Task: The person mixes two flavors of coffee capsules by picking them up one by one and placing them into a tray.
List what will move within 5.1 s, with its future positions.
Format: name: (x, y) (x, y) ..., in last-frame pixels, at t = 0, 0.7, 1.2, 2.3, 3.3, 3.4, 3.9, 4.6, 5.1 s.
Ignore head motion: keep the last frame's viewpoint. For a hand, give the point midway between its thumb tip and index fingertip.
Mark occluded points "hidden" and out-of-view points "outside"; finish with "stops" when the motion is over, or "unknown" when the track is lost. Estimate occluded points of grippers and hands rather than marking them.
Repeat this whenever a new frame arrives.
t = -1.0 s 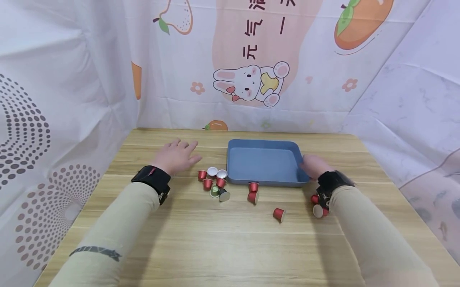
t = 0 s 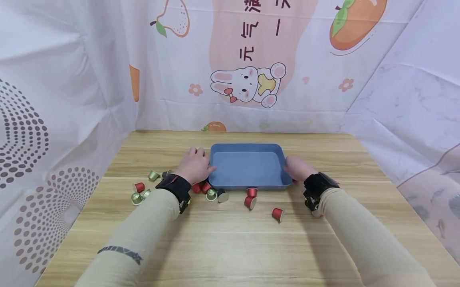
blue rectangular tray: (249, 167) (243, 168) (238, 170) stops
green coffee capsule: hidden hidden hidden hidden (331, 196) (331, 196) (331, 194) (325, 182) (310, 172)
left hand: (214, 169) (207, 172) (201, 176) (198, 179) stops
right hand: (292, 171) (285, 173) (280, 173) (294, 168) (334, 193) (335, 194) (334, 195) (329, 183) (313, 172)

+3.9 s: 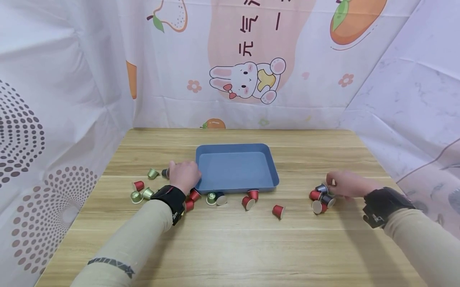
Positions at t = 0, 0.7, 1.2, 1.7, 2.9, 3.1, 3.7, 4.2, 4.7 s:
green coffee capsule: (331, 191) (326, 179) (310, 168) (292, 164) (271, 170) (270, 172) (268, 180) stops
right hand: (335, 191) (329, 179) (313, 169) (295, 165) (274, 172) (273, 174) (272, 180) (273, 184) (272, 185)

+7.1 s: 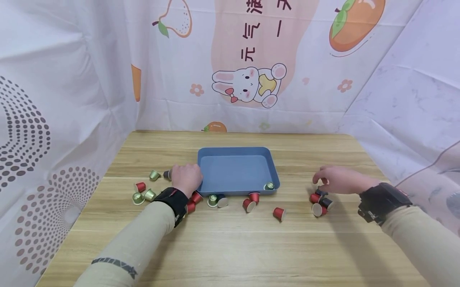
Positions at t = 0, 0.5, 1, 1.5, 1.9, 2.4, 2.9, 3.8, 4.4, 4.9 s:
dark blue coffee capsule: (321, 191) (321, 191) (320, 192) (321, 191) (317, 190) (316, 188) (311, 179) (295, 172) (287, 171) (276, 172)
right hand: (323, 188) (328, 195) (323, 196) (323, 196) (319, 195) (317, 193) (313, 184) (298, 177) (290, 174) (281, 175)

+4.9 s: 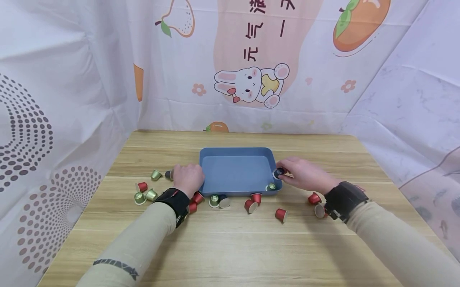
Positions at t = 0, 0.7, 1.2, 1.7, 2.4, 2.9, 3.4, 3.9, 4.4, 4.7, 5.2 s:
dark blue coffee capsule: (278, 173) (267, 179) (262, 184) stops
right hand: (283, 176) (272, 181) (268, 185) (266, 187) (266, 187) (268, 182) (279, 178) (293, 182) (308, 191) (312, 196) (315, 198)

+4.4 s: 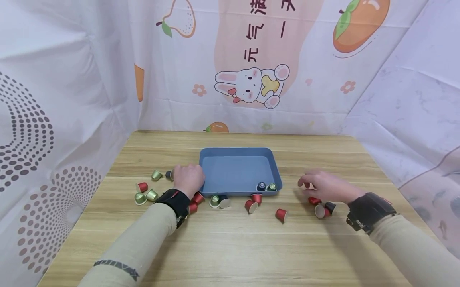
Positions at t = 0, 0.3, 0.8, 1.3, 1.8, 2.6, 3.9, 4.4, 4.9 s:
red coffee capsule: (314, 200) (314, 200) (315, 196) (314, 193) (313, 192) (310, 186) (291, 175) (285, 173) (277, 175)
right hand: (308, 191) (313, 197) (316, 198) (316, 198) (315, 196) (311, 190) (294, 181) (288, 179) (280, 181)

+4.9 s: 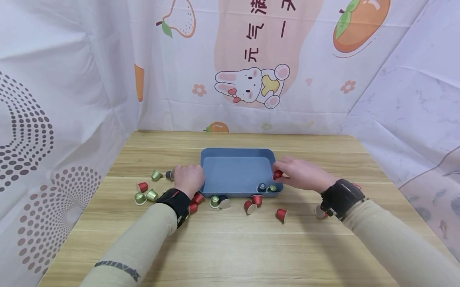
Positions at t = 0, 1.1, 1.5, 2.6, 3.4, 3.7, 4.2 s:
red coffee capsule: (277, 175) (260, 180) (256, 181) (252, 187) stops
right hand: (281, 181) (263, 185) (260, 185) (256, 189) (256, 189) (256, 189) (260, 187)

